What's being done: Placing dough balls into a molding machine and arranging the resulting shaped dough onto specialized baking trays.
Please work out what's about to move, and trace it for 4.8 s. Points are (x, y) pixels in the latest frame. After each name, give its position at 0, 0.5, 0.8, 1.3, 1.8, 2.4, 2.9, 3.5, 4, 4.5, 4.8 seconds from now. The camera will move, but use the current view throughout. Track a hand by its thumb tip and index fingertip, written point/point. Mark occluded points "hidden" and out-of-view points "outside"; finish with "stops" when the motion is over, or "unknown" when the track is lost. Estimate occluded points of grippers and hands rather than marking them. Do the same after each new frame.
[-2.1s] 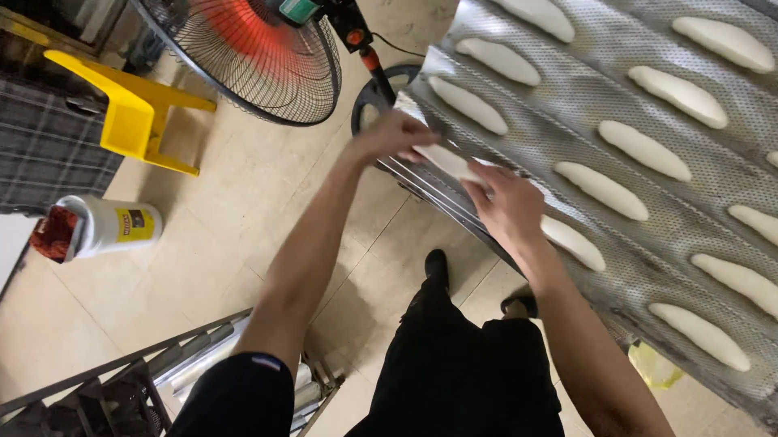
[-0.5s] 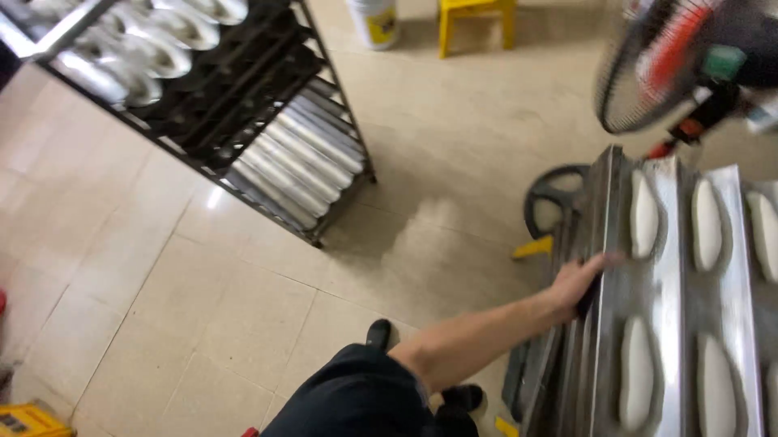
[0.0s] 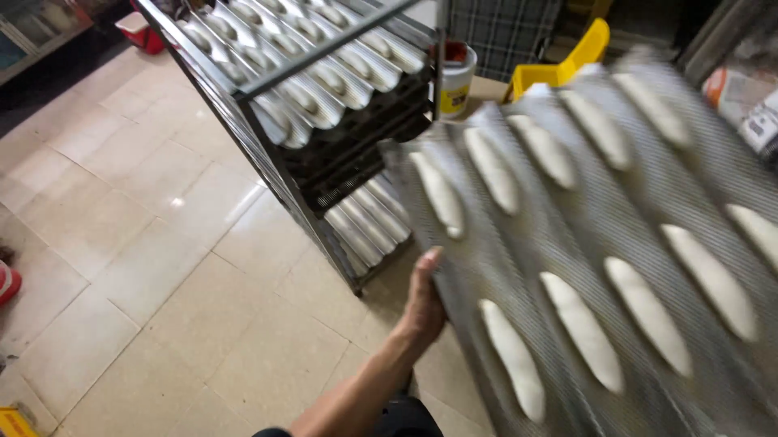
perforated baguette tray: (596, 267) (473, 193) (407, 71) (314, 24) (286, 3) (324, 4) (310, 3) (293, 2) hidden hidden hidden
perforated baguette tray: (368, 225) (368, 225) (368, 225) (368, 225) (368, 225) (368, 225) (368, 225) (368, 225) (368, 225) (407, 129) (431, 175)
left hand: (432, 259)/(457, 250) (296, 188)/(322, 183) (315, 154)/(319, 144) (305, 143)/(290, 132) (312, 130)/(295, 121) (333, 134)/(316, 123) (349, 177)/(334, 174) (415, 199)/(420, 199) unknown

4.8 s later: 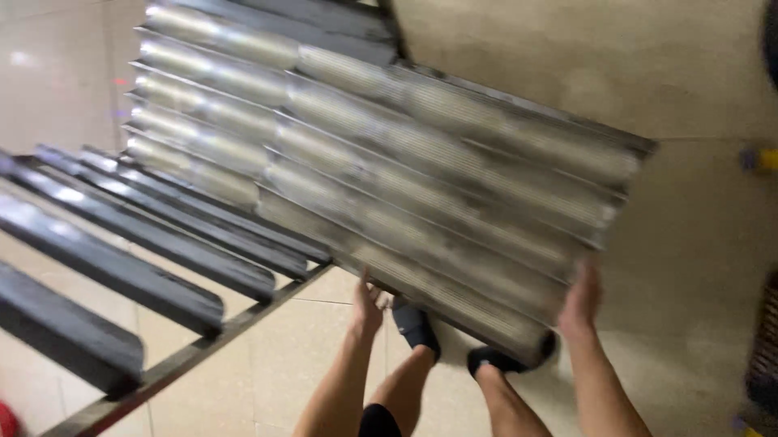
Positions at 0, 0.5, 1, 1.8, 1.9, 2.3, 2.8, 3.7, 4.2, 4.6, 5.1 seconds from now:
perforated baguette tray: (389, 182) outside outside outside stops
left hand: (366, 274)/(375, 274) (498, 367)/(513, 363) outside outside outside outside outside outside unknown
right hand: (582, 258)/(582, 255) outside outside outside outside outside outside outside unknown

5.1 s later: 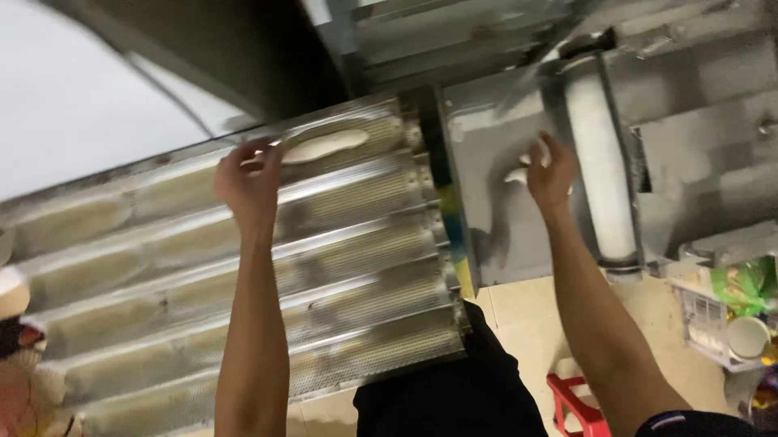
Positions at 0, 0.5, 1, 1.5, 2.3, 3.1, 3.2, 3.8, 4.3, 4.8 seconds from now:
shaped dough log: (520, 176) (521, 177) (381, 203) (337, 198) (339, 194) (339, 194) (339, 194) hidden hidden hidden
shaped dough log: (535, 155) (535, 155) (535, 155) (535, 155) (429, 244) (396, 260) (398, 261) hidden hidden hidden
left hand: (282, 150)/(263, 149) (464, 186)/(446, 181) (343, 207)/(348, 201) (307, 210)/(300, 202) (407, 260)/(408, 245) (404, 272)/(399, 257) (525, 277)/(522, 262) outside outside outside
right hand: (524, 151)/(532, 139) (544, 189)/(565, 166) (390, 221)/(376, 193) (445, 186)/(441, 167) (450, 260)/(435, 237) (598, 266)/(596, 245) (689, 293)/(688, 276) outside outside outside

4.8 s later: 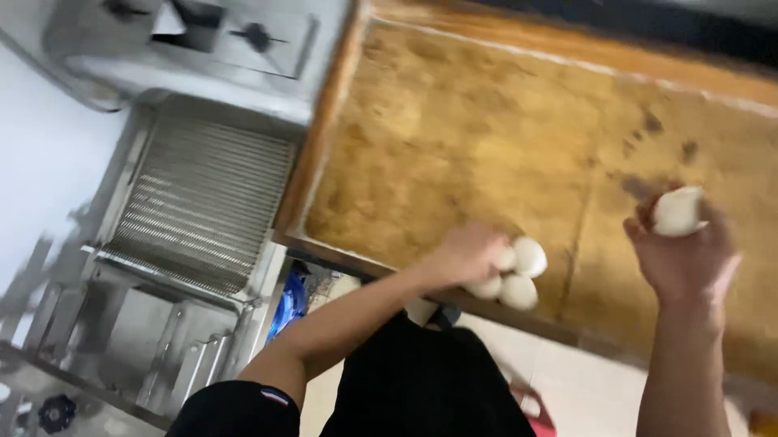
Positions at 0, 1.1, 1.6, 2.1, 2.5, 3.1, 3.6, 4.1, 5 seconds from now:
round dough ball: hidden (256, 149) (216, 106) (240, 81) hidden hidden hidden hidden hidden
round dough ball: (502, 257) (69, 89) hidden hidden hidden hidden hidden hidden hidden
round dough ball: (528, 256) hidden hidden hidden (501, 260) (649, 224) (307, 97) (191, 78) hidden
round dough ball: hidden hidden hidden hidden (453, 277) (367, 244) (270, 207) (193, 148) (176, 61)
round dough ball: (484, 285) (484, 285) (484, 285) (484, 285) (484, 285) (502, 268) (195, 163) (54, 94) hidden
left hand: (497, 275)/(497, 256) (192, 125)/(227, 109) (169, 129)/(198, 97) (340, 205)/(366, 188) (459, 297)/(457, 268) (504, 288)/(497, 275) (305, 184)/(317, 167) (198, 121)/(229, 111) (182, 161)/(212, 128)
right hand: (668, 212)/(655, 193) (174, 103)/(191, 79) (196, 117)/(192, 86) (390, 56)/(391, 42) (497, 237)/(507, 218) (640, 229)/(636, 205) (318, 99)/(323, 68) (207, 95)/(218, 80) (218, 63)/(231, 49)

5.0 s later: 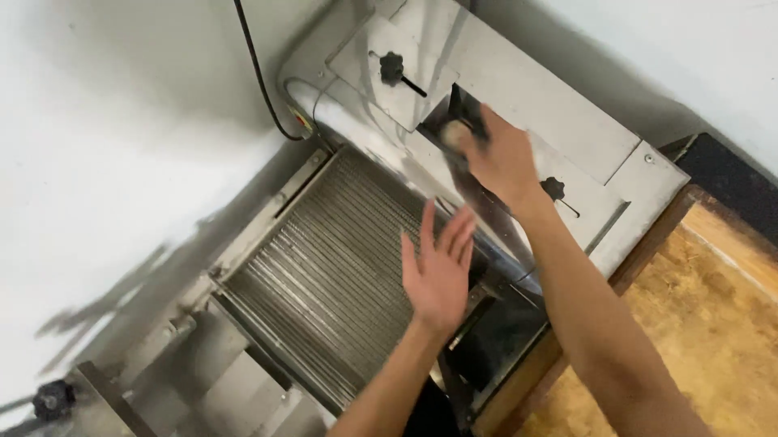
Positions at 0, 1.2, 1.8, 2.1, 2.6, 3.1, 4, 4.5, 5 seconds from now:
round dough ball: hidden (708, 220) (523, 116) hidden hidden hidden hidden hidden hidden
left hand: (402, 234)/(433, 201) (601, 317)/(577, 267) (466, 295)/(455, 272) (391, 376)/(391, 356) outside outside outside outside outside
right hand: (470, 137)/(483, 124) (746, 221)/(726, 205) (703, 131)/(707, 110) (631, 204)/(623, 183) outside (244, 428)/(254, 403) outside (214, 426)/(220, 409) outside

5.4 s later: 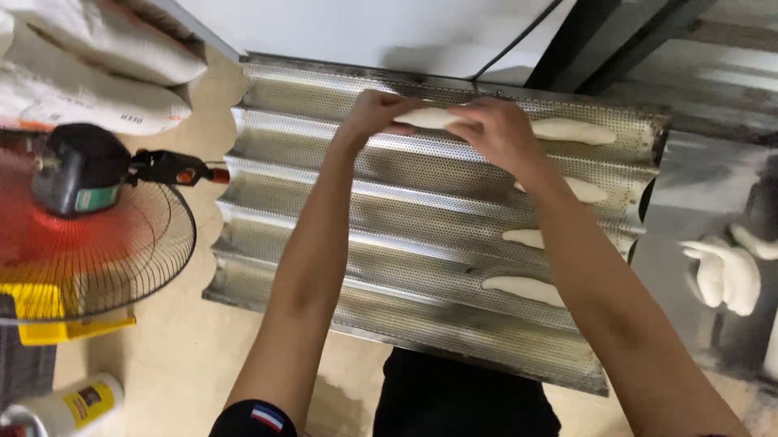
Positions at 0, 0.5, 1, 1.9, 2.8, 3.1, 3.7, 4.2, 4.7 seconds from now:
shaped dough log: (710, 277) (710, 277) (725, 274) (428, 169) stops
shaped dough log: (742, 279) (742, 279) (742, 279) (742, 279) (767, 290) (514, 254) (424, 216) (418, 211) (418, 211)
shaped dough log: (756, 244) (756, 244) (756, 244) (756, 244) (756, 244) (756, 244) (756, 244) (742, 250) (578, 283)
left hand: (416, 106)/(416, 107) (439, 120)/(420, 115) (686, 267)/(673, 256) (407, 159)/(393, 153) (707, 292)/(678, 258) (500, 238)/(500, 234) (411, 213)/(393, 199) (575, 269)/(568, 253) (574, 279)/(566, 257)
right hand: (450, 133)/(449, 115) (740, 267)/(753, 261) (728, 283)/(749, 271) (525, 191)/(528, 173) (765, 300)/outside (528, 273)/(522, 246) (635, 250)/(639, 237) (754, 268)/(772, 252) (590, 304)/(575, 278)

